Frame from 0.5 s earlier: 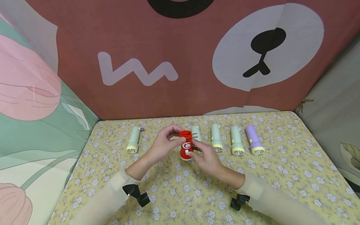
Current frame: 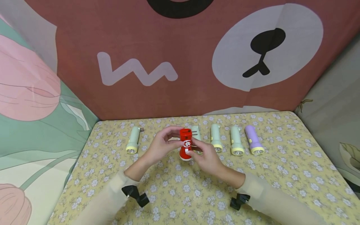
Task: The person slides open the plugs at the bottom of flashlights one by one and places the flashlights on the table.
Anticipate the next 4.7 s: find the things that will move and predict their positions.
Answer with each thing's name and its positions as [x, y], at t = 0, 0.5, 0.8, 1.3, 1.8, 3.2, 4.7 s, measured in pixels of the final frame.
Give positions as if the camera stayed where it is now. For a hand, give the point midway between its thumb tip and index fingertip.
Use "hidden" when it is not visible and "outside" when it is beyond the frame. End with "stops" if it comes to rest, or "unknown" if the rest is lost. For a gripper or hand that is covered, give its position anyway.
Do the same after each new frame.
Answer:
red flashlight: [186, 144] [185, 143] [183, 142] [181, 137] [181, 134] [162, 133] [153, 138]
left hand: [185, 136] [185, 134] [183, 130] [178, 123] [178, 123] [159, 124] [150, 131]
right hand: [187, 145] [186, 144] [186, 141] [186, 143] [186, 142] [166, 139] [156, 142]

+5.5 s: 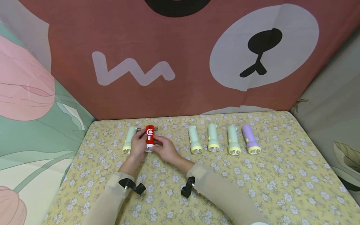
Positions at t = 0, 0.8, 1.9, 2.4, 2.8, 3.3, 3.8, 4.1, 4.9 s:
left hand: [147, 131] [147, 132] [145, 129] [153, 126] [166, 128] [180, 130] [186, 130] [188, 130] [192, 132]
right hand: [152, 142] [152, 142] [157, 139] [166, 142] [181, 140] [194, 138] [196, 142] stops

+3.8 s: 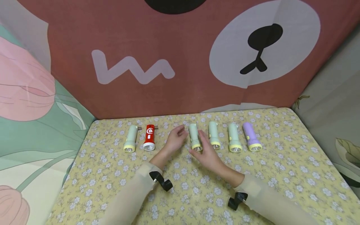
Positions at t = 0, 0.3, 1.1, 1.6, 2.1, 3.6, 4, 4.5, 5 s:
pale green flashlight with yellow rim: [195, 137] [195, 137] [194, 136] [194, 136] [193, 135] [189, 131] [189, 130] [189, 131] [190, 134]
left hand: [187, 128] [188, 128] [192, 130] [192, 130] [191, 128] [186, 121] [187, 120] [188, 120] [190, 123]

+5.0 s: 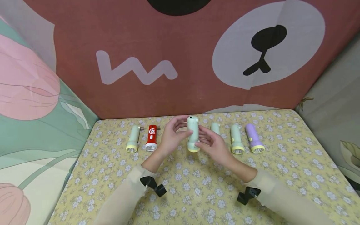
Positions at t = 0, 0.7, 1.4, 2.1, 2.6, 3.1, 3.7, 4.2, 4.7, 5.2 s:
pale green flashlight with yellow rim: [193, 134] [195, 138] [196, 138] [197, 140] [196, 141] [195, 142] [194, 142] stops
left hand: [192, 124] [195, 131] [196, 133] [197, 131] [195, 128] [195, 130] [195, 132] [195, 132] [196, 133] [197, 135]
right hand: [198, 134] [198, 138] [198, 139] [199, 141] [198, 142] [197, 143] stops

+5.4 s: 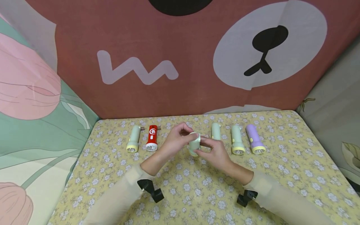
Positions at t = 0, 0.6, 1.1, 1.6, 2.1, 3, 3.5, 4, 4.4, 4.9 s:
pale green flashlight with yellow rim: [194, 144] [194, 143] [194, 142] [194, 141] [194, 141] [193, 137] [193, 135] [194, 134] [194, 131] [191, 133]
left hand: [197, 135] [197, 133] [195, 133] [196, 136] [195, 135] [193, 127] [192, 122] [191, 121] [191, 121] [188, 124]
right hand: [195, 145] [196, 143] [196, 143] [196, 143] [196, 143] [198, 140] [199, 144] [200, 143] [201, 141] [198, 140]

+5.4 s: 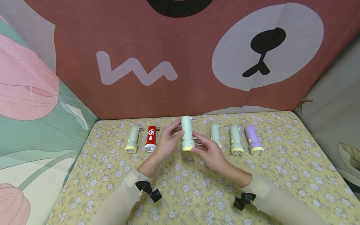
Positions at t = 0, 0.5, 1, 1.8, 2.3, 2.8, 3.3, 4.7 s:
pale green flashlight with yellow rim: [187, 133] [183, 133] [179, 135] [174, 136] stops
left hand: [185, 125] [181, 125] [176, 127] [171, 130] [170, 131] stops
right hand: [193, 140] [188, 139] [184, 139] [179, 140] [177, 140] stops

